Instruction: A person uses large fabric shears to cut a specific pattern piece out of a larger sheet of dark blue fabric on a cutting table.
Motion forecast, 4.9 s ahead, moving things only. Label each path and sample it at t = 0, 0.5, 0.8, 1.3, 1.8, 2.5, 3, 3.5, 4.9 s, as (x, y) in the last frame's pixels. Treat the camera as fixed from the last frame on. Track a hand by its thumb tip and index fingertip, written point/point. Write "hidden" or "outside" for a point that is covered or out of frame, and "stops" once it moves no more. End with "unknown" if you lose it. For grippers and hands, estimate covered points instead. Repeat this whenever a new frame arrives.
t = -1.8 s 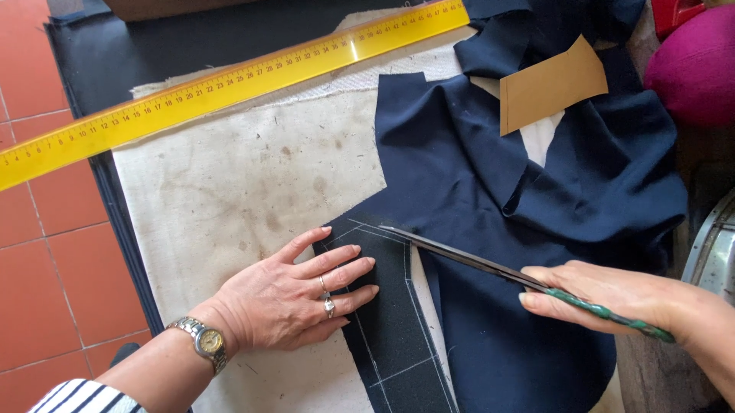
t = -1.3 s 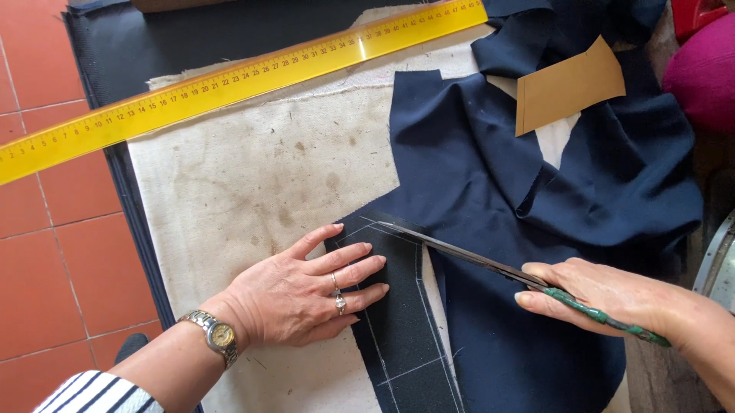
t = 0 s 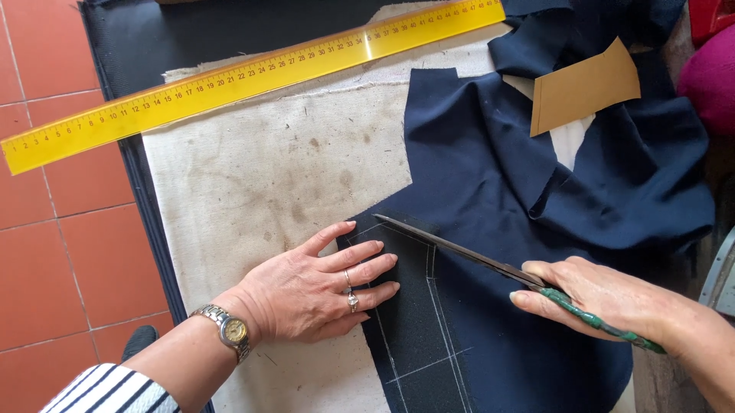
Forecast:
green-handled fabric shears: (523, 278) (504, 280) (547, 356) outside outside outside outside hidden outside
chalk-marked collar piece: (418, 344) (418, 344) (418, 344) (418, 344) (418, 344) (418, 344) (418, 366) (418, 390) (360, 377)
left hand: (365, 318)/(395, 288) (366, 318)/(396, 289) (369, 318)/(401, 293) (385, 343)/(410, 327) outside outside outside outside (305, 329)/(349, 304)
right hand: (512, 300)/(556, 304) (492, 300)/(545, 305) (536, 375)/(564, 400) outside outside outside outside unknown

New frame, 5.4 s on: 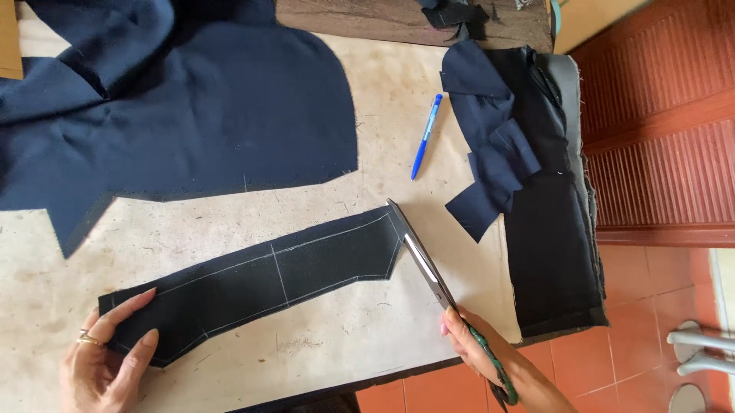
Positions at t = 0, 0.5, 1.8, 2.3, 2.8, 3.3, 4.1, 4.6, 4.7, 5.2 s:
green-handled fabric shears: (448, 303) (473, 306) (444, 205) (448, 209) (433, 218) (426, 222) (382, 248) (368, 230) (372, 230) (358, 233)
chalk-marked collar piece: (276, 275) (273, 279) (248, 265) stops
left hand: (154, 333)/(147, 296) (116, 319)/(130, 291) (322, 292)/(249, 280) (322, 293)/(248, 281) (321, 291)/(249, 282) (320, 291)/(246, 282) (299, 296)/(227, 286) (234, 315)/(179, 296) (233, 315)/(179, 296) (230, 313)/(167, 294)
right hand: (451, 308)/(448, 338) (471, 312)/(480, 339) (454, 219)/(475, 211) (455, 223)/(478, 211) (434, 234)/(453, 226) (447, 243)/(451, 228) (442, 285)/(392, 242) (374, 248)/(393, 250) (374, 248)/(391, 247) (359, 251)/(382, 250)

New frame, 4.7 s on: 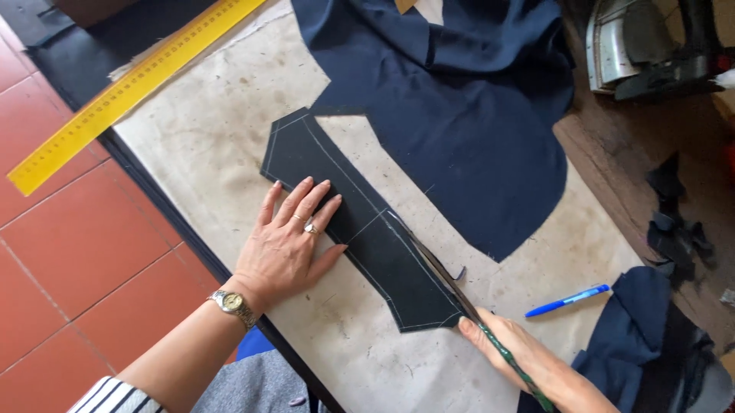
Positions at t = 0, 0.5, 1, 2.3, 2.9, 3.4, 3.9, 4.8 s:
green-handled fabric shears: (466, 306) (462, 288) (444, 266) (379, 190) (335, 149) (306, 115) (311, 114) outside
long thin navy fabric strip: (458, 274) (458, 274) (458, 274) (458, 274) (458, 274) (458, 274) (458, 274) (466, 255)
left hand: (345, 246)/(339, 198) (345, 242)/(335, 189) (345, 239)/(334, 186) (342, 233)/(326, 176) (298, 171)/(295, 127) (298, 168)/(293, 123) (298, 169)/(294, 125) (488, 239)/(479, 233)
right hand: (458, 319)/(462, 334) (450, 309)/(460, 328) (438, 297)/(452, 318) (395, 246)/(414, 272) (370, 226)/(389, 256) (352, 211)/(367, 247) (350, 198)/(376, 237) outside

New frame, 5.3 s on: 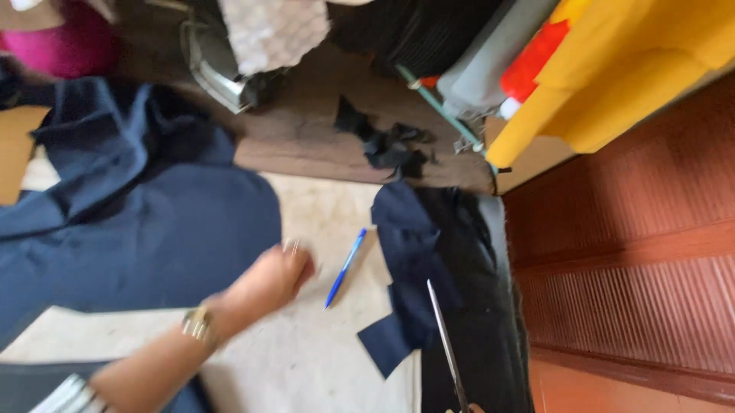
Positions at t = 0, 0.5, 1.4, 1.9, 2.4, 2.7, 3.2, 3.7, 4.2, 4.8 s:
green-handled fabric shears: (449, 386) (489, 348) (477, 343) (447, 333) stops
chalk-marked collar piece: (57, 381) (57, 381) (57, 381) (57, 381) (57, 381) (57, 381) (92, 399) (106, 398) stops
large navy fabric sheet: (132, 212) (132, 212) (132, 212) (132, 212) (132, 212) (132, 212) (132, 212) (134, 221) (121, 193) (168, 169)
small navy fabric offcut: (408, 270) (408, 270) (407, 300) (291, 244) outside outside stops
blue ballpoint pen: (346, 267) (346, 267) (346, 267) (346, 267) (346, 267) (346, 267) (346, 267) (357, 260) (370, 290) (370, 290)
left hand: (313, 269)/(302, 270) (386, 208)/(404, 191) (398, 328)/(408, 293) (241, 267)/(254, 259) outside outside outside outside (73, 270)/(76, 273) (152, 276)/(162, 260)

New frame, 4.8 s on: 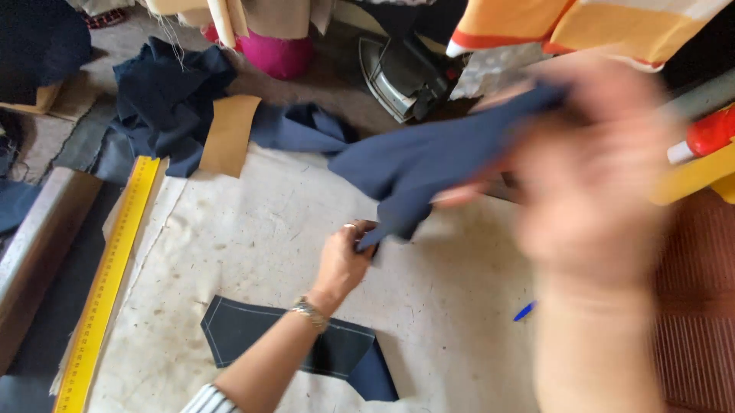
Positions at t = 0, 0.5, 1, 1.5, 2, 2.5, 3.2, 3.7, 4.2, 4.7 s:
chalk-marked collar piece: (316, 346) (316, 346) (316, 346) (316, 346) (316, 346) (316, 346) (316, 346) (316, 346) (308, 332) (356, 286)
large navy fabric sheet: (413, 161) (411, 91) (392, 187) (379, 221) (383, 216) (384, 219) (387, 212) stops
left hand: (367, 243)/(374, 231) outside (210, 223)/(266, 198) (244, 233)/(238, 216) (273, 242)/(281, 232) (268, 242)/(279, 235) (377, 253)/(381, 215) (262, 216)/(252, 185) (229, 321)/(206, 306) (253, 262)/(244, 258)
right hand: (528, 124)/(531, 91) (687, 50)/(694, 41) (608, 254)/(590, 265) (498, 284)/(510, 289) (496, 300)/(513, 275) (445, 308)/(449, 323) (395, 249)/(401, 220) (486, 260)/(499, 242) (376, 376)/(378, 370) (460, 297)/(461, 296)

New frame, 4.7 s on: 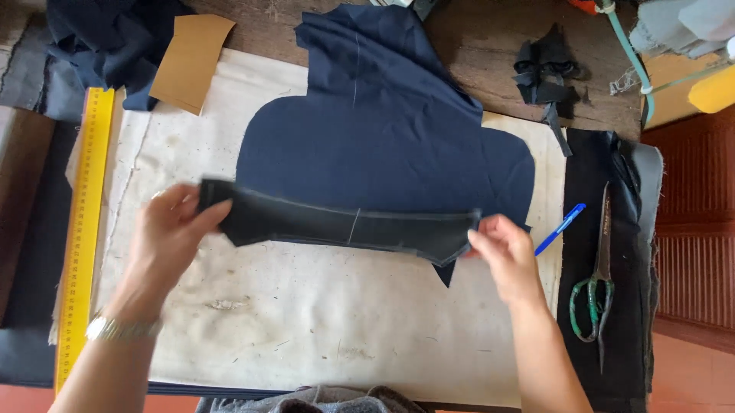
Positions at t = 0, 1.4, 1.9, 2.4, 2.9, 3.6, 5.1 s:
chalk-marked collar piece: (350, 227) (356, 211) stops
left hand: (229, 207)/(219, 203) (251, 194)/(236, 192) (240, 175)/(239, 196) (244, 189)/(243, 195) (246, 191)/(243, 197) (250, 195)/(242, 201) (248, 197)/(238, 202)
right hand: (467, 234)/(468, 233) (457, 218)/(463, 220) (456, 217)/(463, 221) (460, 215)/(464, 220) (457, 213)/(463, 220) (459, 215)/(464, 222) (458, 219)/(466, 225)

